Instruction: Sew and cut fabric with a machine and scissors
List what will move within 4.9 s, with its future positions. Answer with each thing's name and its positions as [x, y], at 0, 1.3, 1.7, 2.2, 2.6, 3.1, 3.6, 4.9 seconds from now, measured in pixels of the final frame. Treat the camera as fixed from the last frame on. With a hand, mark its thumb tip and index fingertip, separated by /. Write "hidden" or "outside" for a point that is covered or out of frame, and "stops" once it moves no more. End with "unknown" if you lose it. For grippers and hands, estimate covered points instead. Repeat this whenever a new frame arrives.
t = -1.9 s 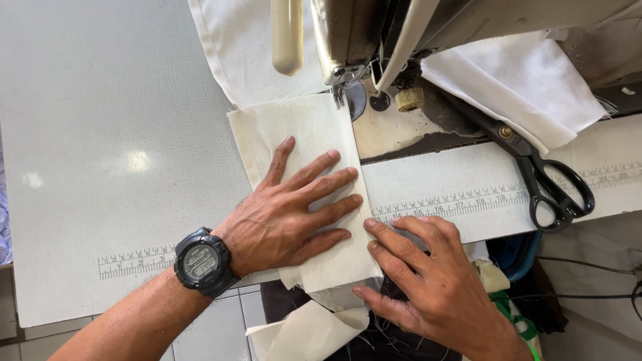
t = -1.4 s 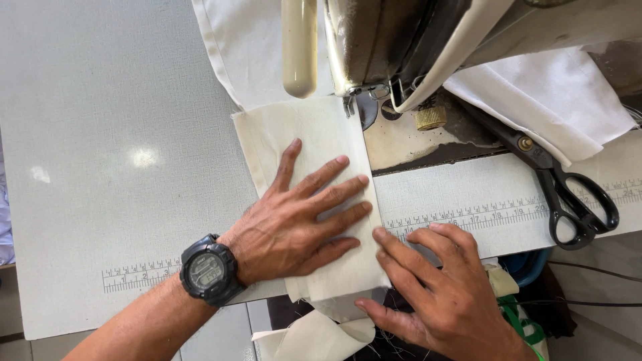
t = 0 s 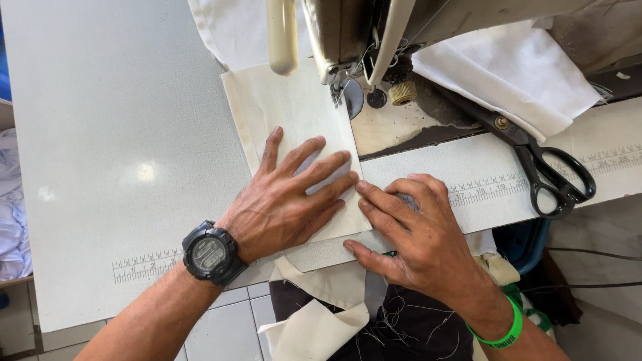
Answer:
white fabric piece: [293, 150] [294, 114] [294, 109] [296, 107] [295, 105] [296, 109] [299, 107] [276, 58]
left hand: [341, 201]/[354, 178] [330, 154]/[348, 135] [345, 178]/[366, 171] [336, 169]/[366, 148] [349, 167]/[364, 156] [359, 195]/[364, 168] [361, 219]/[364, 178] [338, 150]/[348, 114]
right hand: [343, 240]/[362, 202] [351, 184]/[372, 160] [372, 165]/[373, 166] [374, 172]/[371, 166] [377, 205]/[374, 186] [390, 184]/[371, 169] [392, 200]/[369, 174] [380, 139]/[355, 112]

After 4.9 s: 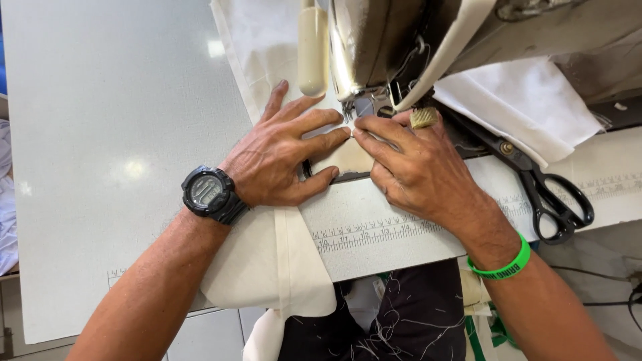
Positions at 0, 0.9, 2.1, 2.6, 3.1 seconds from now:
white fabric piece: [281, 75] [281, 70] [264, 41] [261, 68] [261, 68]
white fabric piece: [271, 261] [271, 261] [271, 261] [242, 246] [209, 289]
white fabric piece: [264, 339] [264, 339] [259, 327] [243, 328] [243, 328]
left hand: [339, 170]/[350, 134] [337, 156]/[344, 133] [283, 79]/[274, 68] [259, 83]/[265, 74] [283, 185]/[286, 184]
right hand: [380, 159]/[357, 132] [380, 155]/[357, 129] [289, 318]/[297, 283] [326, 290]/[318, 271] outside

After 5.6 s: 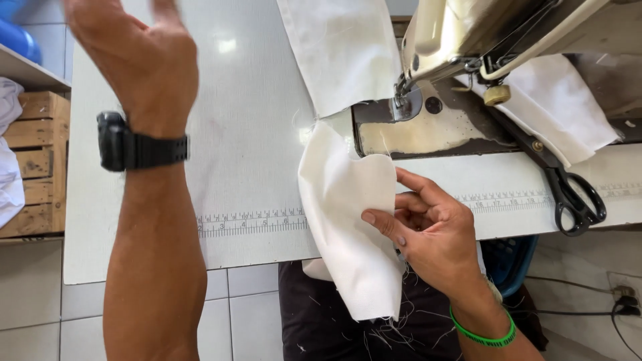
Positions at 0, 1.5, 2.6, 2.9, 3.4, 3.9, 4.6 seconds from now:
white fabric piece: [353, 221] [385, 213] [383, 220] [385, 220] [383, 221] [382, 223] [382, 227]
right hand: [371, 221]/[393, 174] [414, 195]/[424, 175] [400, 201]/[416, 188] [402, 194]/[409, 179] [401, 195]/[407, 180] [397, 197]/[402, 185] [399, 202]/[402, 187]

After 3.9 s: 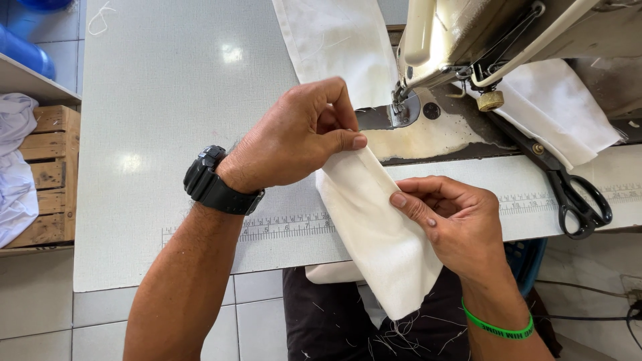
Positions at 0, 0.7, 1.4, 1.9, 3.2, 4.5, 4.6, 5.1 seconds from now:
white fabric piece: [379, 226] [380, 229] [380, 223] [380, 223] [370, 224] [357, 233] [360, 231] [353, 237]
left hand: [364, 139]/[357, 135] [361, 143]/[353, 151] [351, 142]/[358, 147] [345, 142]/[359, 150] [365, 138]/[366, 138] [386, 171]/[386, 166] [388, 172]/[387, 167] [393, 182]/[390, 166]
right hand: [392, 199]/[397, 187] [393, 203]/[397, 188] [402, 204]/[403, 188] [403, 208]/[404, 188] [391, 207]/[406, 219] [380, 236]/[386, 213] [380, 240]/[386, 215] [426, 184]/[390, 151]

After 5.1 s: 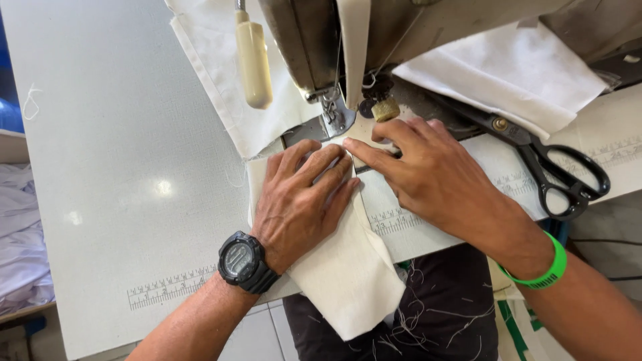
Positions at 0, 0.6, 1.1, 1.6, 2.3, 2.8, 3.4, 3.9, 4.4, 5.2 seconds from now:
white fabric piece: [329, 243] [326, 226] [330, 221] [328, 219] [328, 213] [326, 209] [324, 203] [316, 196] [307, 190] [314, 173]
left hand: [356, 178]/[350, 161] [353, 174]/[336, 143] [353, 167]/[339, 139] [354, 166]/[338, 137] [352, 164]/[338, 133] [360, 169]/[336, 131] [353, 165]/[339, 136] [324, 229]/[349, 201] outside/[377, 335] [294, 222]/[291, 222]
right hand: [405, 165]/[354, 141] [374, 150]/[345, 122] [365, 157]/[349, 118] [359, 154]/[348, 118] [364, 158]/[357, 117] unknown

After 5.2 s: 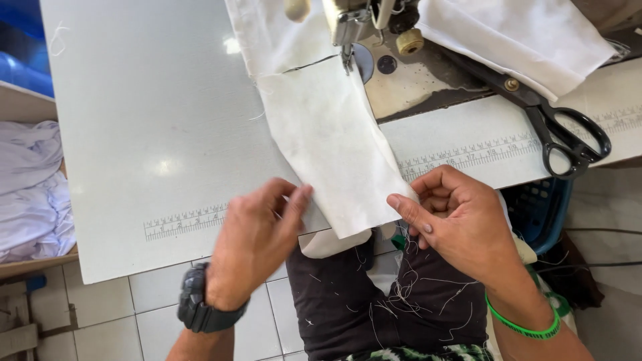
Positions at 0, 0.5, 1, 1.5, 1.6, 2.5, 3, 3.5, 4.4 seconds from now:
white fabric piece: [333, 148] [347, 147] [337, 159] [322, 150] [324, 148] [324, 150] [325, 149] [321, 151] [315, 153]
left hand: [310, 195]/[306, 196] [326, 205]/[319, 199] [312, 220]/[278, 188] [370, 158]/[369, 141] [369, 156]/[372, 139] [366, 152]/[387, 151] [366, 153]/[386, 150] [372, 165]/[379, 161] [381, 221]/[373, 176]
right hand: [394, 200]/[409, 204] [405, 168]/[392, 146] [387, 207]/[402, 190] [397, 204]/[405, 194] [398, 205]/[399, 196] [410, 201]/[414, 188] [396, 206]/[405, 196] [395, 208]/[395, 199] [384, 214]/[379, 205]

